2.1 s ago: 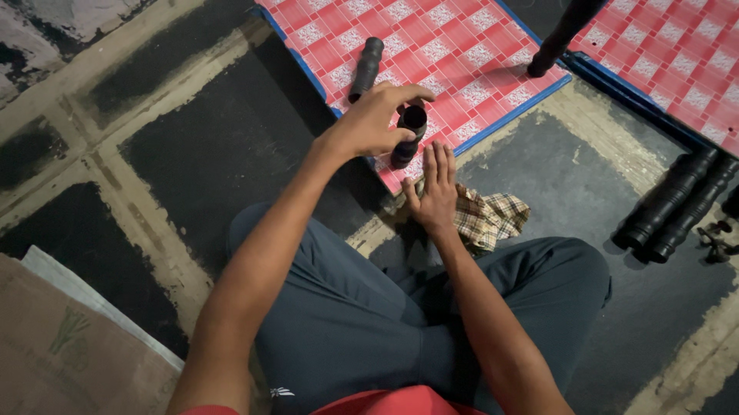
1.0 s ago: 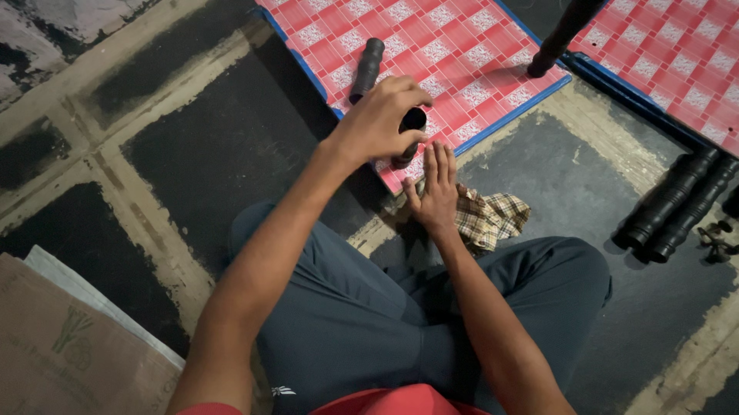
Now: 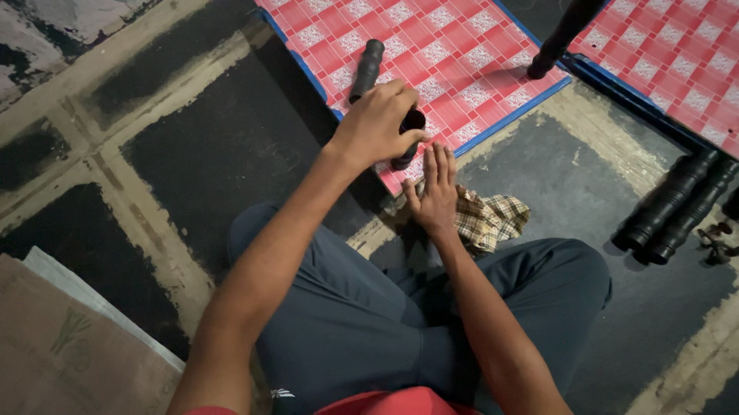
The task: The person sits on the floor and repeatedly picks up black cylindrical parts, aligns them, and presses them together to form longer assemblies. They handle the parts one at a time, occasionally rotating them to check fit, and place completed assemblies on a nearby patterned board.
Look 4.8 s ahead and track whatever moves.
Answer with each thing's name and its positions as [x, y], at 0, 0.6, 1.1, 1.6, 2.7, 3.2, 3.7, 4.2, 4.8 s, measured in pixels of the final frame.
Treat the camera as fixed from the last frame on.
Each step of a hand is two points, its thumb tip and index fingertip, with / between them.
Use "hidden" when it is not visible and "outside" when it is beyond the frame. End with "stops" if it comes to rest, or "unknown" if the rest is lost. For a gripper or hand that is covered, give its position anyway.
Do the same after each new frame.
left hand: [427, 137]/[412, 101] [419, 140]/[426, 107] [427, 132]/[410, 105] [424, 140]/[417, 100] [418, 139]/[419, 106] [430, 137]/[415, 105] [415, 144]/[431, 115] [428, 136]/[413, 114] [425, 138]/[415, 97]

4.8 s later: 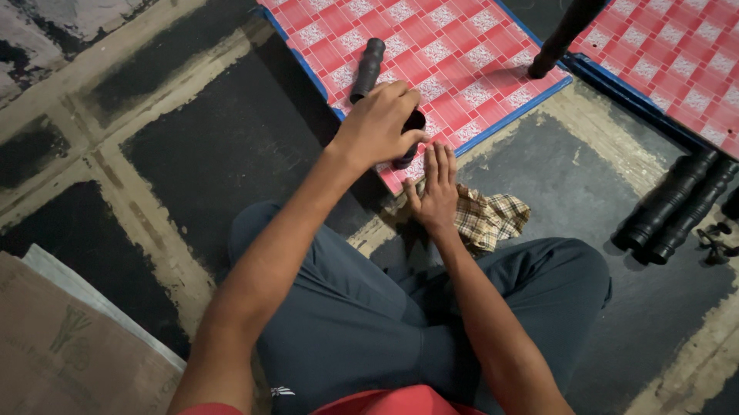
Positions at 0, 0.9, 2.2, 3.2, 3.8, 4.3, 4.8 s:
right hand: [406, 177]/[431, 146] [406, 177]/[431, 146] [411, 188]/[419, 171] [393, 177]/[410, 150] [389, 179]/[415, 152] stops

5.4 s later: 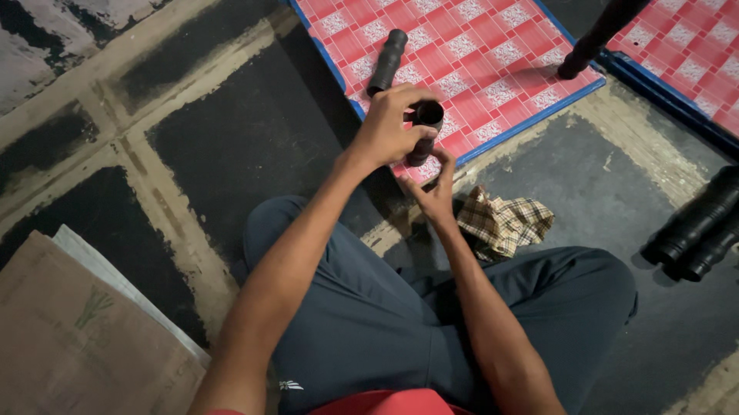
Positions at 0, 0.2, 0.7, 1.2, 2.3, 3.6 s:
left hand: [434, 134]/[439, 98] [436, 138]/[440, 96] [430, 133]/[436, 98] [438, 134]/[425, 108] [435, 139]/[441, 98] [426, 132]/[442, 95]

